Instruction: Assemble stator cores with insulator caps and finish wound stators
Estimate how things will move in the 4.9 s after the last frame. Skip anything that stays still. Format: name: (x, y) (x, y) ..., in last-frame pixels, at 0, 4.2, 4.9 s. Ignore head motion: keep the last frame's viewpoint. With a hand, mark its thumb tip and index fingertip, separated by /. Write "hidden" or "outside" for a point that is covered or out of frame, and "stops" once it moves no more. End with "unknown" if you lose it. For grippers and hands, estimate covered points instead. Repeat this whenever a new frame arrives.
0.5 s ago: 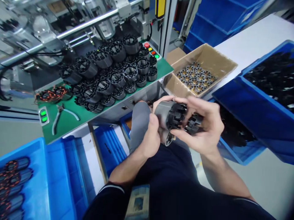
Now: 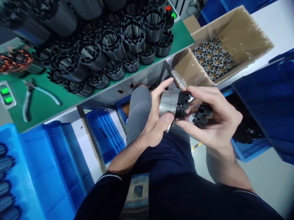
steel stator core: (169, 104) hidden (182, 107)
steel stator core: (168, 126) hidden (183, 124)
black insulator cap: (183, 105) hidden (175, 106)
right hand: (171, 128)/(191, 90) (233, 111)/(228, 97) (180, 128)/(203, 103)

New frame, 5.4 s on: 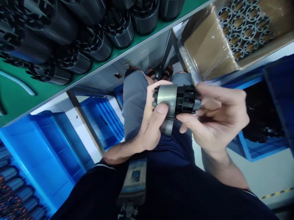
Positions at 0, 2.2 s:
steel stator core: (167, 101) (161, 104)
black insulator cap: (156, 99) (149, 102)
black insulator cap: (187, 100) (176, 106)
left hand: (161, 91)/(170, 84) (180, 127)/(164, 86)
right hand: (171, 119)/(198, 87) (171, 124)/(187, 93)

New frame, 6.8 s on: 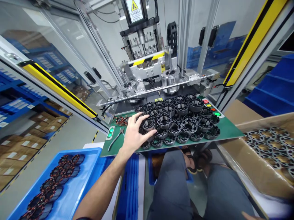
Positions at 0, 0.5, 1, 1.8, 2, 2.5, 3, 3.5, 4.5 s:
steel stator core: hidden hidden hidden hidden outside (288, 213) (229, 193) (224, 193) hidden
black insulator cap: hidden hidden hidden hidden hidden outside (252, 208) (242, 206) hidden
left hand: (154, 130)/(149, 117) (180, 153)/(174, 134) (285, 164)/(293, 158) (288, 162)/(290, 158) outside (279, 204)/(286, 207) (229, 194)/(237, 187) (218, 184)/(232, 187) unknown

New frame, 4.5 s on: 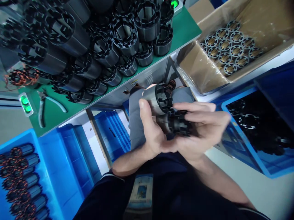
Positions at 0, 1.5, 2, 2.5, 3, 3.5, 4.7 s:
steel stator core: hidden (158, 115) (169, 116) (176, 117) (192, 114) (176, 113) (163, 115)
steel stator core: hidden (175, 129) (176, 131) (177, 133) (194, 135) hidden hidden
black insulator cap: hidden (159, 108) hidden hidden hidden (166, 112) (154, 115)
black insulator cap: hidden hidden hidden hidden (253, 112) (189, 113) (177, 117)
black insulator cap: hidden hidden hidden hidden (255, 129) (203, 127) (196, 143)
right hand: (163, 146)/(187, 113) (157, 137)/(166, 113) (189, 124)/(194, 118) (235, 106)/(241, 98) (248, 116)/(248, 96) (188, 129)/(190, 100) (172, 137)/(183, 104)

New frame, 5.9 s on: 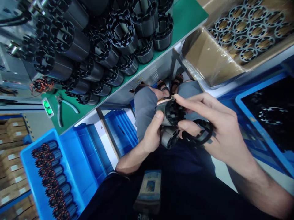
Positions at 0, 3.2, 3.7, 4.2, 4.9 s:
steel stator core: (164, 112) (131, 107) (140, 106) (192, 111) outside
steel stator core: (169, 137) (157, 126) (154, 125) (160, 121) (166, 118)
black insulator cap: hidden (122, 108) (131, 108) hidden hidden
black insulator cap: (175, 112) (146, 104) (153, 104) (172, 114) hidden
black insulator cap: (198, 133) (168, 125) (163, 125) hidden hidden
left hand: (153, 111)/(175, 109) (124, 100)/(172, 91) (127, 106)/(157, 95) (216, 149)/(206, 90) (126, 14)/outside
right hand: (178, 124)/(178, 94) (159, 143)/(170, 111) (161, 141)/(160, 110) unknown

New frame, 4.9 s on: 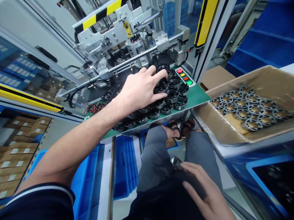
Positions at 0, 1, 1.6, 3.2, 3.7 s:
steel stator core: (159, 84) hidden hidden (145, 95) (145, 95)
black insulator cap: hidden hidden outside (198, 166) (180, 160)
black insulator cap: hidden hidden hidden (211, 204) (193, 190)
left hand: (163, 96)/(163, 78) (239, 114)/(238, 111) unknown

